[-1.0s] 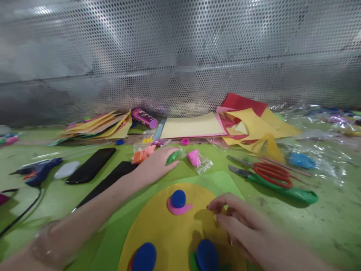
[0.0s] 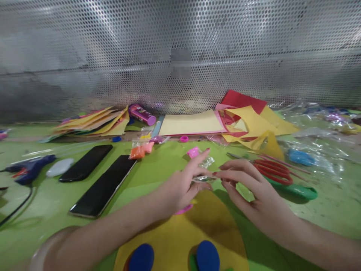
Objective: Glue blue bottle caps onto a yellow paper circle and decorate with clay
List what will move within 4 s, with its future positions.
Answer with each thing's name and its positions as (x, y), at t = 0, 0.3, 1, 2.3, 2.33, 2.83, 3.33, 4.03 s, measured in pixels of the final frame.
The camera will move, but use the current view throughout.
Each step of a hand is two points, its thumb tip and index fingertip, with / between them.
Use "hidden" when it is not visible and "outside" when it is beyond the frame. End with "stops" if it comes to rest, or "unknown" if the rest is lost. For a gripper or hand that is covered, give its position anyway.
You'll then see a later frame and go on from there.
bag of green clay: (202, 178) (205, 185) (212, 195) (208, 184) (208, 184) (200, 176) (184, 164) (189, 171)
bag of purple clay: (158, 140) (158, 140) (158, 140) (158, 140) (158, 140) (158, 140) (163, 136) (184, 153)
left hand: (207, 183)/(208, 150) (214, 196)/(215, 154) (214, 200)/(224, 160) (209, 179)/(216, 185) (209, 179)/(216, 184) (201, 159)/(209, 162) (163, 136)/(167, 136) (183, 160)/(185, 162)
right hand: (228, 183)/(215, 176) (232, 193)/(213, 192) (235, 199)/(217, 195) (227, 178)/(225, 182) (228, 177)/(225, 182) (223, 168)/(220, 177) (189, 149)/(191, 148) (183, 155)/(187, 161)

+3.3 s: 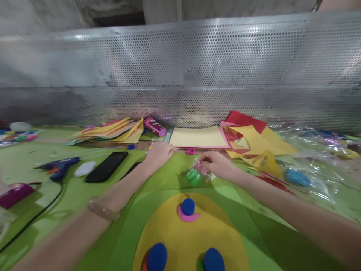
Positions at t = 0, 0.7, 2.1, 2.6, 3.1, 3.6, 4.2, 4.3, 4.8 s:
bag of green clay: (195, 175) (201, 179) stops
bag of purple clay: (173, 148) (192, 165) (189, 172) (188, 171) (189, 172) (184, 166) (172, 164) stops
left hand: (174, 149)/(176, 149) (192, 171)/(193, 174) (194, 182)/(195, 157) (191, 177)/(190, 168) (195, 179)/(191, 179) (191, 170)/(187, 171) (194, 167)/(199, 168) (193, 165)/(199, 171) (194, 168)/(195, 170)
right hand: (196, 161)/(197, 161) (191, 167)/(194, 173) (201, 169)/(201, 177) (199, 167)/(194, 174) (200, 169)/(195, 176) (202, 157)/(200, 161) (196, 163)/(196, 167) (194, 166)/(196, 169) (198, 167)/(192, 169)

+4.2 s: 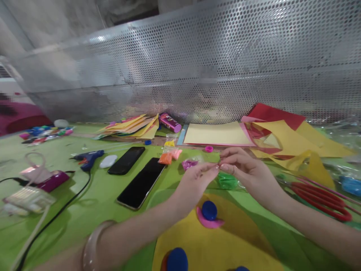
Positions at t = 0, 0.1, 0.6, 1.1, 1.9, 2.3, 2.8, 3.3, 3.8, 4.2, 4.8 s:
small lump of purple clay: (218, 166) (217, 168) (216, 169) (216, 169) (206, 164) (213, 173) (215, 174) (208, 167) (206, 165) (206, 166) hidden
tiny purple clay antenna: hidden hidden hidden hidden (216, 179) (216, 179) (217, 179) (217, 179) (212, 180) (208, 181) (201, 183)
left hand: (218, 168)/(224, 169) (217, 166)/(224, 173) (218, 169)/(218, 171) (218, 169)/(219, 172) (207, 161)/(206, 165) (217, 169)/(215, 174) (219, 173)/(217, 176) (211, 163)/(208, 168) (207, 162)/(205, 167) (205, 164)/(207, 167) (198, 160)/(201, 162)
right hand: (222, 164)/(221, 168) (220, 167)/(221, 171) (222, 168)/(216, 170) (222, 169)/(217, 171) (215, 179)/(215, 181) (220, 171)/(215, 173) (221, 175)/(216, 178) (218, 175)/(219, 178) (237, 199)/(220, 184) (245, 204)/(220, 185) (214, 193)/(205, 190)

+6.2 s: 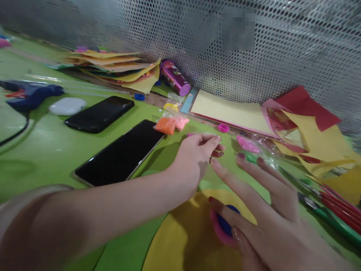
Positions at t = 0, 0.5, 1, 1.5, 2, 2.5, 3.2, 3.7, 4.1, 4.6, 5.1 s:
small lump of purple clay: hidden hidden hidden hidden hidden hidden hidden hidden hidden (237, 153) (243, 164)
tiny purple clay antenna: (210, 199) (209, 203) (217, 197) (222, 208) (219, 208) (214, 210) (215, 208) stops
left hand: (220, 138)/(222, 141) (221, 137)/(221, 142) (219, 138)/(222, 143) (219, 139)/(223, 143) (220, 139)/(223, 144) (220, 139)/(223, 144) (220, 139)/(223, 144) (221, 140)/(223, 145) (224, 141)/(225, 144) (236, 154)/(239, 153) (246, 165)/(244, 165)
right hand: (234, 219)/(229, 223) (230, 215)/(205, 185) (246, 206)/(225, 206) (234, 186)/(228, 212) (237, 184)/(228, 212) (234, 194)/(223, 218) (238, 190)/(225, 216) (230, 184)/(221, 213) (231, 182)/(222, 213) (251, 161)/(246, 156) (250, 166)/(246, 165)

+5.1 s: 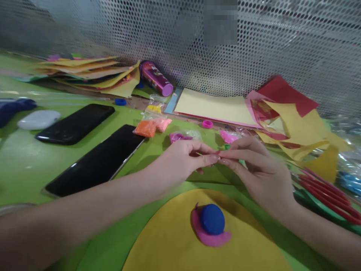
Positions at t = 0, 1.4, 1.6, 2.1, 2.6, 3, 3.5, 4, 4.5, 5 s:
small lump of purple clay: (218, 157) (210, 147) (210, 147) hidden hidden hidden hidden hidden hidden hidden
tiny purple clay antenna: hidden (216, 168) (214, 164) (216, 165) (217, 168) (207, 186) (197, 201) (196, 203) (197, 202) (188, 206)
left hand: (220, 158)/(220, 158) (211, 145)/(209, 150) (209, 144)/(207, 147) (206, 145)/(205, 145) stops
right hand: (225, 158)/(219, 158) (237, 182)/(218, 172) (245, 185)/(217, 168) (233, 170)/(215, 167) (222, 169)/(223, 176) (202, 188)/(214, 201) (196, 202)/(201, 216) (199, 203)/(199, 217) (198, 208)/(198, 215) (193, 239)/(192, 229)

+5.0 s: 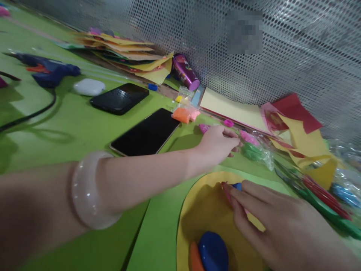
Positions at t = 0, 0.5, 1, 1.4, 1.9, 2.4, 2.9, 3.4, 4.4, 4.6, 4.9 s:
small lump of purple clay: hidden hidden hidden (252, 147) (253, 151) (257, 151) (256, 154) (259, 153) (255, 155) stops
left hand: (239, 140)/(240, 140) (239, 140)/(240, 139) (243, 141)/(245, 142) (255, 146)/(251, 150) (258, 152)/(251, 154) (260, 151)/(252, 155) (259, 153)/(252, 159) (260, 152)/(251, 158) (259, 154)/(243, 157) stops
right hand: (247, 198)/(230, 200) (237, 197)/(227, 203) (258, 172)/(243, 170) (256, 152)/(255, 146) (261, 156)/(258, 156) (265, 156)/(263, 154) (263, 158)/(261, 155) (271, 157)/(265, 156) (264, 158)/(260, 159) stops

